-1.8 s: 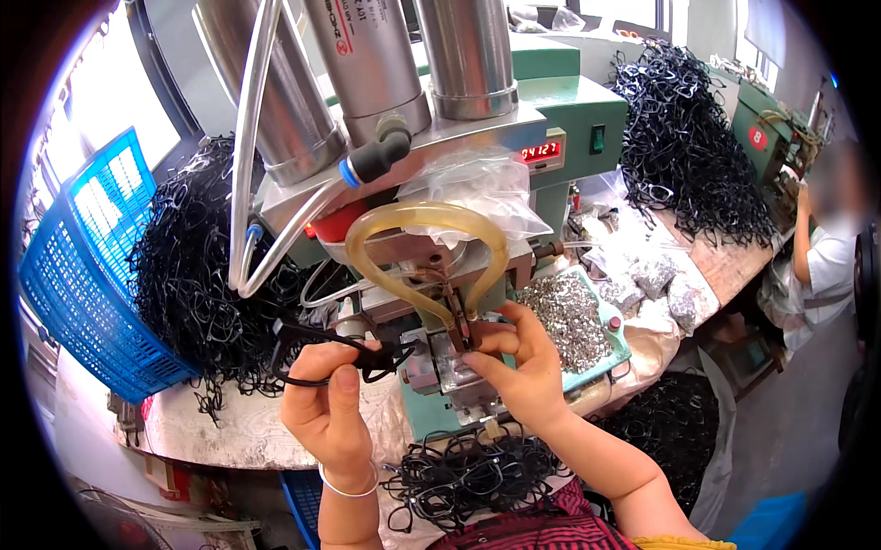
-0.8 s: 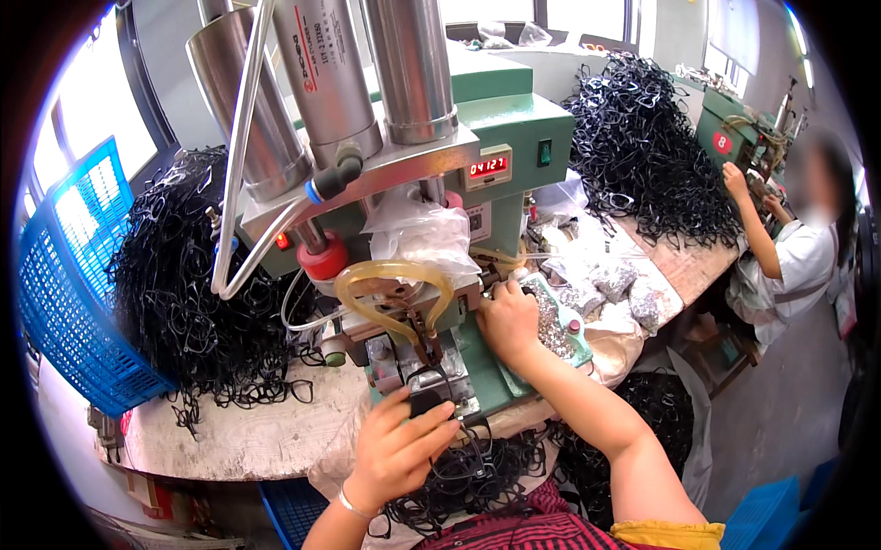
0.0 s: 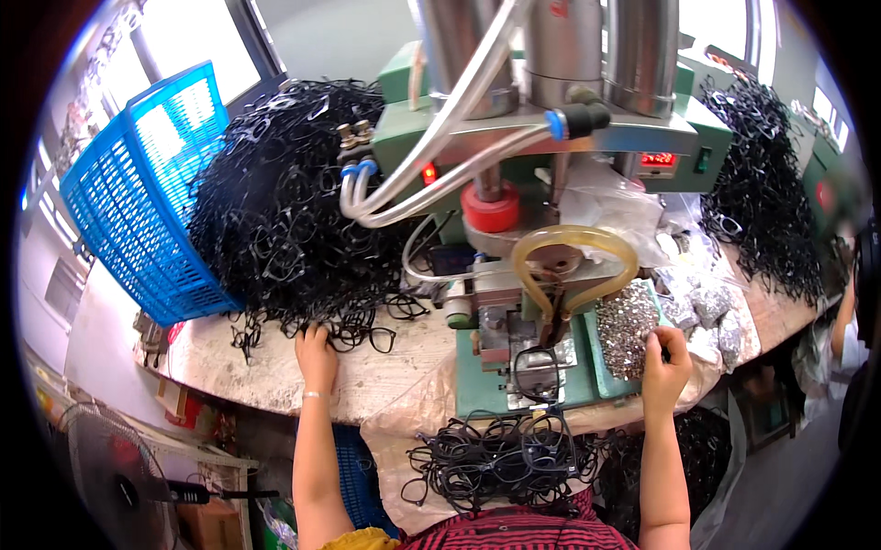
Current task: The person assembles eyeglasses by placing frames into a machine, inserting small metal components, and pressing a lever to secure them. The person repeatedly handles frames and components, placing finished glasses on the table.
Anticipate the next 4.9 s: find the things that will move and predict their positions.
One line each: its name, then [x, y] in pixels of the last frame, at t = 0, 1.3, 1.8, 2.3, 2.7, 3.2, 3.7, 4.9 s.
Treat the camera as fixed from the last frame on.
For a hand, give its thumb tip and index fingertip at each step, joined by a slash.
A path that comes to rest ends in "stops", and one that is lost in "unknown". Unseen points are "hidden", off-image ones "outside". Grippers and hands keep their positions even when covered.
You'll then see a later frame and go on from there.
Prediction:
black eyeglass frame: [319, 327] [402, 339] [539, 404] [542, 408] [542, 408] [542, 408] [542, 408] hidden
black eyeglass frame: hidden hidden hidden hidden [299, 326] [333, 328] [407, 355] [542, 408]
small black block: hidden hidden [558, 450] hidden hidden hidden [438, 325] [282, 359]
left hand: [323, 343]/[326, 331] [412, 323]/[443, 327] [548, 387]/[560, 403] [380, 395]/[385, 393] [309, 340]/[305, 336] [336, 334]/[343, 337] [411, 352]/[419, 340] [334, 386]/[327, 372]
right hand: [652, 338]/[653, 336] [554, 354]/[573, 314] [626, 341]/[631, 332] [666, 334]/[666, 330] [628, 318]/[630, 313] [598, 354]/[600, 343] [550, 343]/[568, 307] [634, 341]/[640, 338]

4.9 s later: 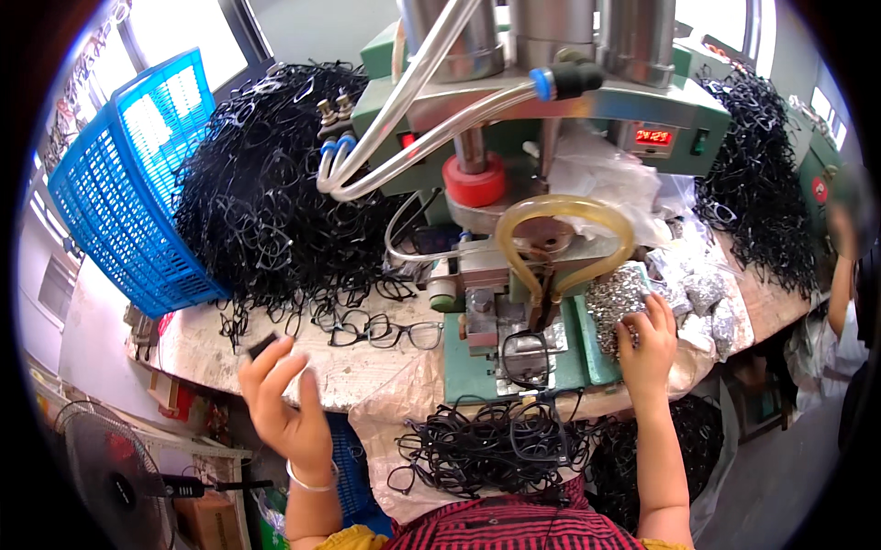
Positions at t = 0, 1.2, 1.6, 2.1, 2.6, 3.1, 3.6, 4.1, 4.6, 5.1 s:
black eyeglass frame: [405, 333] [385, 347] [498, 417] [530, 389] [530, 389] [530, 389] [530, 389] [530, 389] [500, 465] hidden
bunch of black eyeglass frames: [489, 451] [489, 451] [489, 451] [489, 451] [571, 457] hidden hidden hidden hidden hidden
small black block: [262, 346] [422, 336] [496, 359] [450, 366] [436, 359] [421, 351] [403, 342] [487, 436] hidden hidden
left hand: [315, 373]/[307, 359] [372, 339]/[380, 320] [505, 396]/[516, 390] [480, 427]/[480, 400] [554, 484]/[530, 424] [565, 507]/[570, 494] [378, 322]/[391, 315] [481, 453]/[486, 427] [492, 476]/[481, 432] [506, 431]/[519, 417]
right hand: [625, 324]/[632, 321] [541, 325]/[562, 293] [584, 329]/[590, 306] [629, 313]/[632, 307] [641, 319]/[642, 312] [623, 349]/[625, 341] [541, 316]/[558, 287] [577, 380]/[581, 334] [534, 447]/[531, 419] [667, 457]/[677, 435]

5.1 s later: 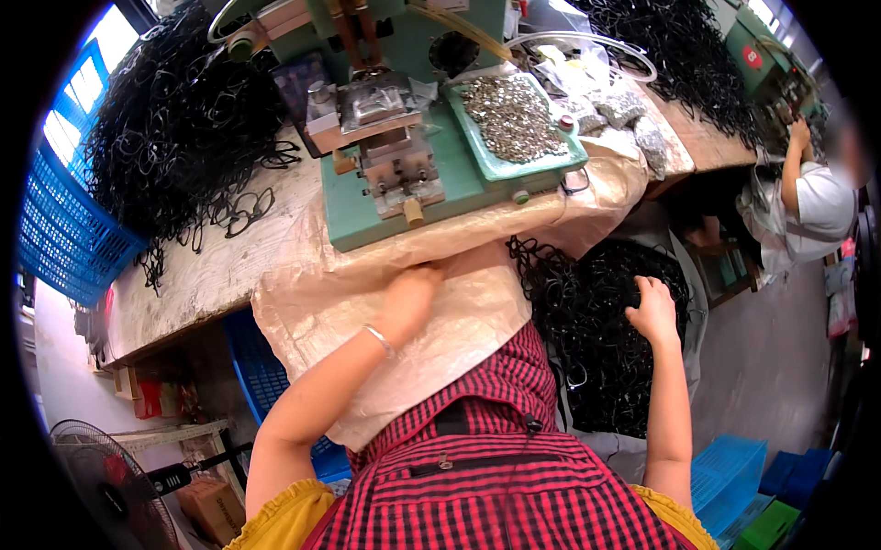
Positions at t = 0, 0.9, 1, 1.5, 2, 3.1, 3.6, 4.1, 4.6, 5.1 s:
left hand: [430, 293]/[442, 276] [436, 280]/[451, 255] [425, 289]/[437, 267] [408, 310]/[411, 302] [397, 309]/[399, 304] [508, 109]/[517, 105] [436, 291]/[447, 275] [400, 311]/[404, 303] [506, 143]/[518, 123] [242, 238]/[235, 232]
right hand: [628, 305]/[632, 279] [533, 367]/[533, 357] [533, 368]/[533, 357] [546, 375]/[547, 370] [560, 452]/[559, 449] [532, 327]/[529, 324] [539, 353]/[536, 349] [531, 352]/[528, 347] [575, 464]/[573, 464] [552, 165]/[556, 144]

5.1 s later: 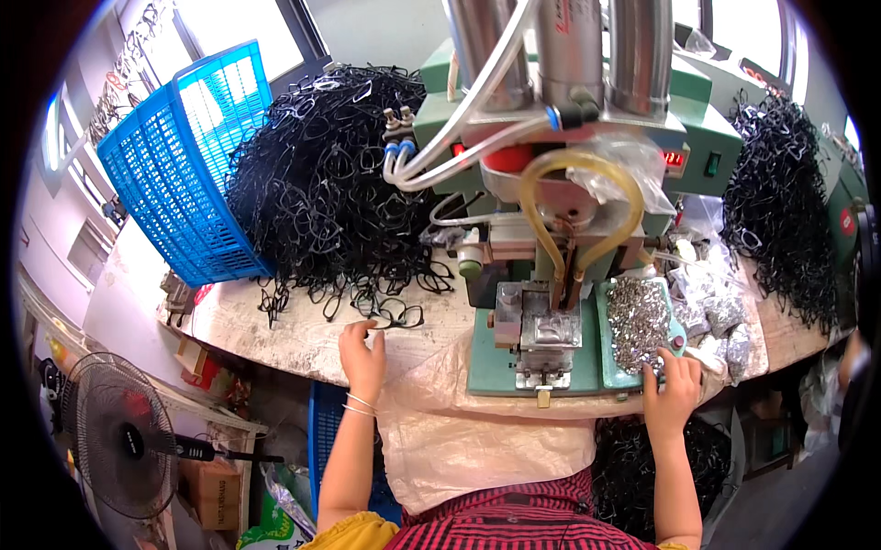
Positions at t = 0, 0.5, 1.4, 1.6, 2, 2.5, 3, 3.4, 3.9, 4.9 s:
black eyeglass frame: [392, 316] [415, 323] [415, 323] [415, 323] [415, 323] [415, 323] [415, 323] [425, 321] [543, 380] [539, 390]
left hand: [381, 332]/[376, 325] [403, 290]/[398, 291] outside/[405, 549] outside outside [468, 484]/[465, 482] [463, 283]/[445, 283] [412, 279]/[412, 284] [537, 403]/[555, 392] [433, 328]/[422, 318]
right hand: [655, 371]/[664, 356] [652, 332]/[657, 331] [578, 542]/[571, 535] [571, 544]/[569, 534] outside/[574, 545] outside [649, 369]/[656, 362] [645, 343]/[650, 340] [648, 326]/[650, 323] [639, 322]/[639, 316]

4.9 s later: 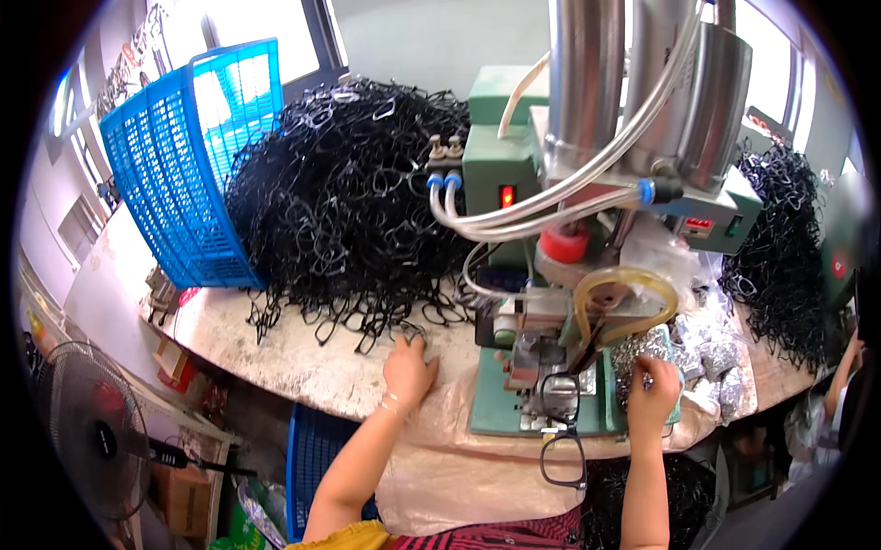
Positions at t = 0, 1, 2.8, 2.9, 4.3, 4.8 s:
black eyeglass frame: [407, 333] [407, 353] [544, 470] stops
black eyeglass frame: hidden hidden [400, 339] [399, 344] [570, 428] [565, 431]
small black block: hidden [430, 354] hidden hidden [549, 402] hidden
left hand: [432, 362]/[421, 351] [408, 343]/[412, 340] [399, 338]/[397, 335] [399, 346]/[397, 343] [552, 441]/[568, 434] [386, 364]/[379, 346]
right hand: [641, 368]/[642, 362] [578, 369]/[597, 343] [659, 375]/[661, 370] [659, 377]/[661, 372] [641, 382]/[646, 377] [670, 383]/[670, 378]

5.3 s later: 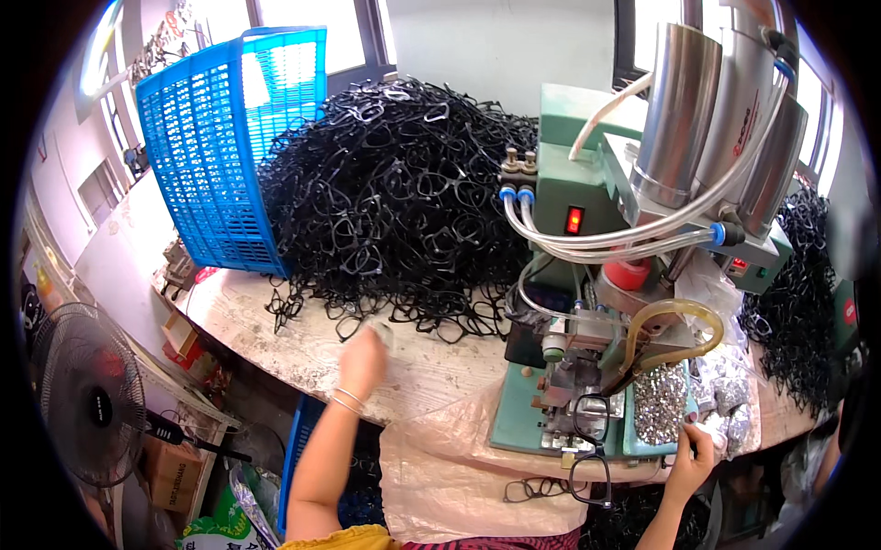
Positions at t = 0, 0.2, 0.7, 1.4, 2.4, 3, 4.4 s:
black eyeglass frame: hidden [342, 310] [481, 361] [602, 346] [570, 342] [627, 433] [606, 456]
black eyeglass frame: hidden hidden hidden hidden hidden [455, 349] [395, 341]
small black block: hidden hidden [468, 365] hidden [550, 354] [575, 411] hidden
left hand: [380, 344]/[373, 341] [343, 314]/[339, 315] [443, 342]/[445, 350] [557, 358]/[564, 346] [519, 354]/[513, 343] [575, 451]/[570, 443] [405, 360]/[400, 350]
right hand: [683, 436]/[684, 431] [658, 440]/[660, 433] [603, 390]/[625, 362] [655, 399]/[661, 395] [593, 390]/[615, 371] [609, 407]/[626, 367] [672, 442]/[671, 436]

